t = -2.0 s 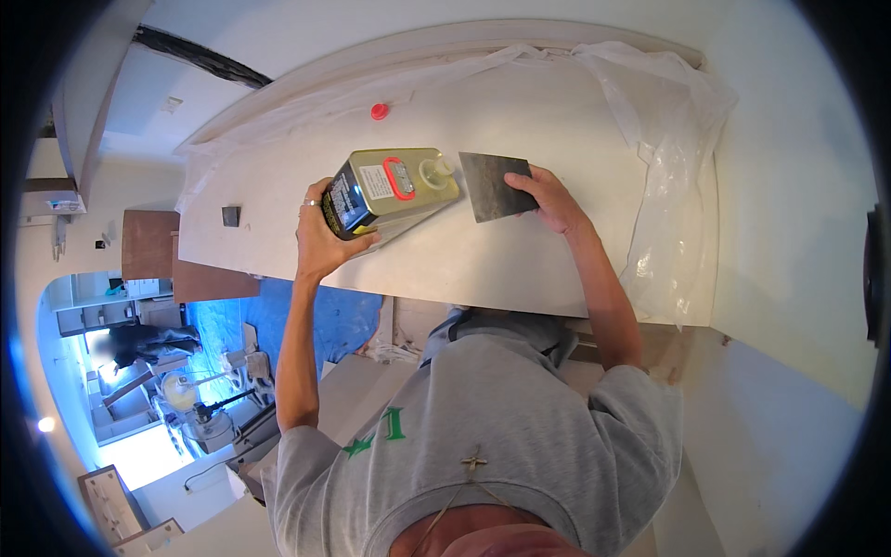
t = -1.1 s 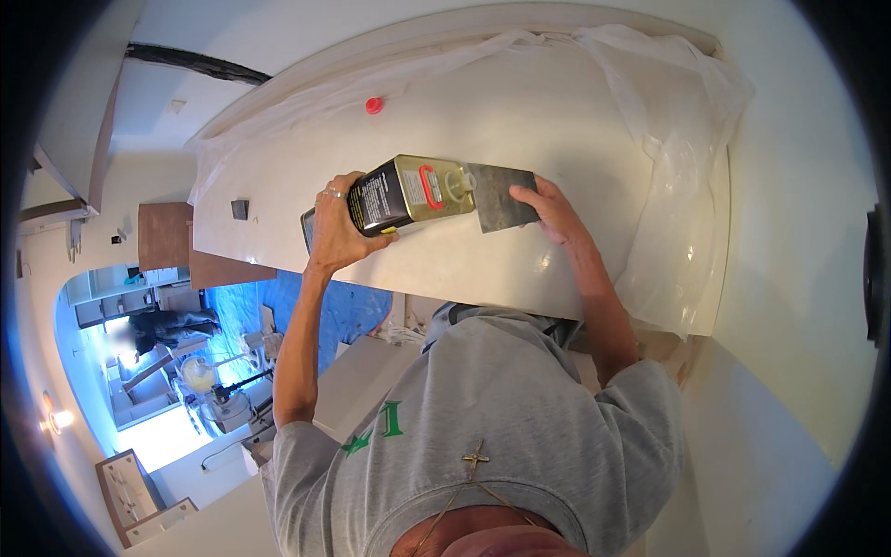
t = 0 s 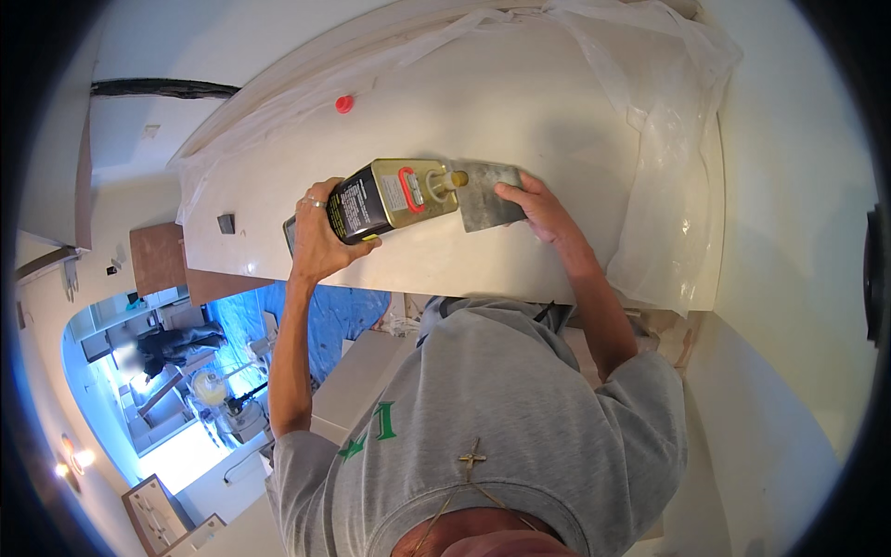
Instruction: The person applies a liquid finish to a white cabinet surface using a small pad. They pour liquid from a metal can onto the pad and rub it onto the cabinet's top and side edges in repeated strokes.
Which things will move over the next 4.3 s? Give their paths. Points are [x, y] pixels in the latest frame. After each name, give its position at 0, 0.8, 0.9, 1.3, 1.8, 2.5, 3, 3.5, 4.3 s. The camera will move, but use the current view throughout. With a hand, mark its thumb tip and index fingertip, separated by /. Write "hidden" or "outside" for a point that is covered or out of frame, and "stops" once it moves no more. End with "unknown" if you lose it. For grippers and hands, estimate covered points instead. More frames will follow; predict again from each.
metal adhesive can with black and yellow label: [374, 203] [372, 206] [373, 206] [342, 203] [312, 227] [302, 257] [297, 262] [293, 262] hidden
flat dark scraper pad: [490, 194] [486, 183] [487, 183] [436, 162] [346, 164] outside hidden hidden hidden
left hand: [372, 242]/[341, 184] [370, 246]/[343, 184] [370, 246]/[342, 184] [340, 253]/[297, 200] [316, 270]/[281, 230] [304, 292]/[287, 269] [300, 298]/[283, 272] [295, 293]/[287, 275] unknown
right hand: [496, 184]/[487, 176] [494, 176]/[486, 166] [493, 177]/[486, 167] [446, 151]/[437, 144] [341, 157]/[344, 147] outside unknown

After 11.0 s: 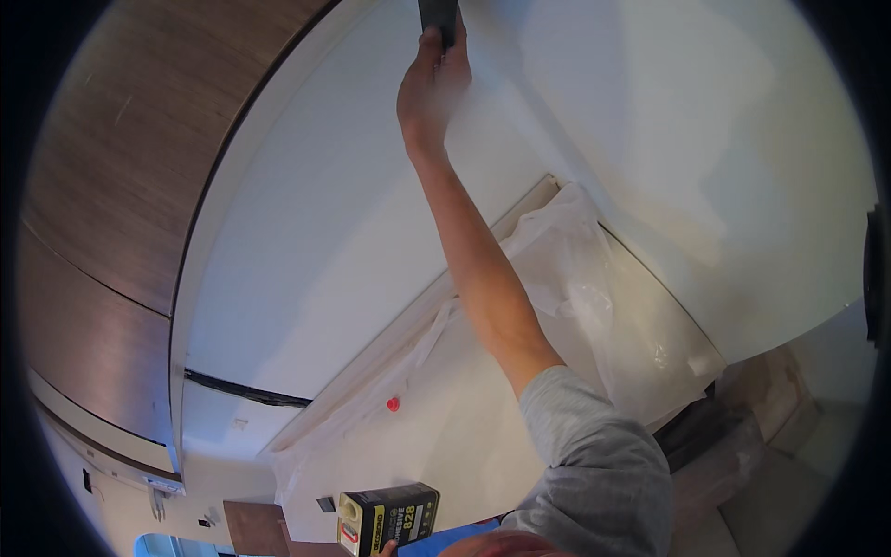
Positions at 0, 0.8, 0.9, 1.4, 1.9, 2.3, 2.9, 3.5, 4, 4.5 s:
flat dark scraper pad: [439, 17] [311, 116] [331, 108] [229, 190] [233, 273] [286, 358] [346, 442] [377, 422] [372, 424] [371, 412]
right hand: [432, 37]/[437, 24] [304, 169]/[314, 111] [317, 159]/[318, 130] [225, 263]/[234, 185] [241, 315]/[236, 296] [317, 380]/[290, 348] [370, 450]/[344, 439] [398, 432]/[394, 424] [399, 422]/[399, 417] [400, 412]/[394, 402]

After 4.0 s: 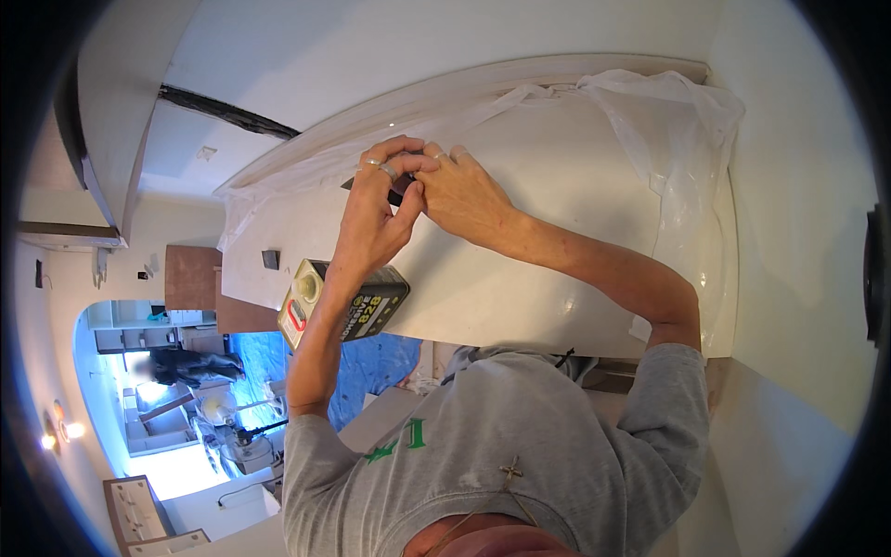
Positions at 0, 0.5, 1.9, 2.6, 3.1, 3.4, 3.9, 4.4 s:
flat dark scraper pad: [386, 185] [393, 169] [457, 88] [443, 80] [441, 80] [425, 86] [449, 89] [487, 62]
left hand: [415, 185]/[429, 167] [412, 181]/[445, 153] unknown
right hand: [423, 195]/[425, 188] [431, 183]/[429, 168] [503, 114]/[470, 75] [480, 111]/[452, 67] [487, 126]/[463, 79] [475, 120]/[456, 90] [488, 114]/[461, 75] [507, 93]/[494, 60]

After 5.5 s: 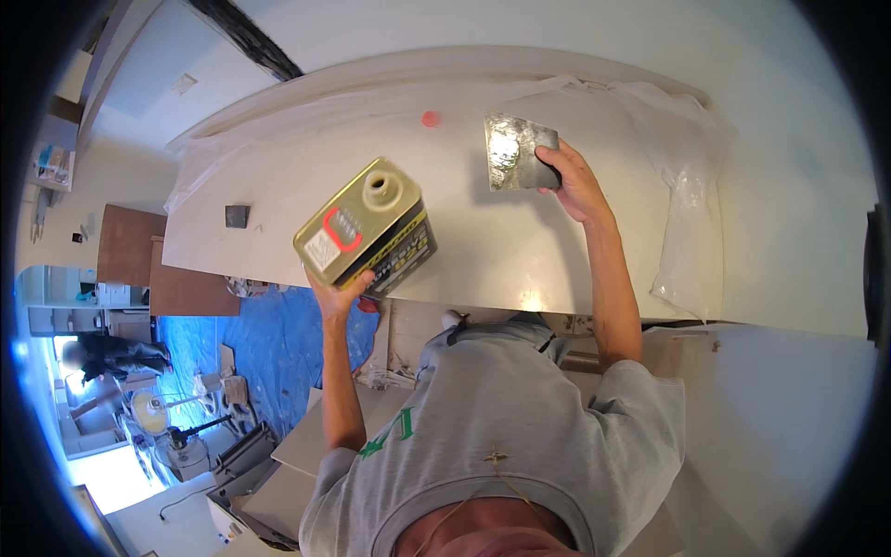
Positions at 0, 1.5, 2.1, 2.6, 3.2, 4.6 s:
metal adhesive can with black and yellow label: [368, 230] [452, 182] [448, 185] [446, 184] [444, 184] [374, 212]
flat dark scraper pad: [521, 153] [537, 188] [532, 197] [532, 196] [534, 198] [462, 166]
left hand: [370, 272]/[333, 239] [460, 205]/[446, 139] [457, 206]/[453, 147] unknown
right hand: [541, 145]/[527, 144] [556, 182]/[540, 178] [547, 190]/[532, 186] [547, 189]/[534, 184] [551, 191]/[538, 188] [468, 161]/[445, 157]

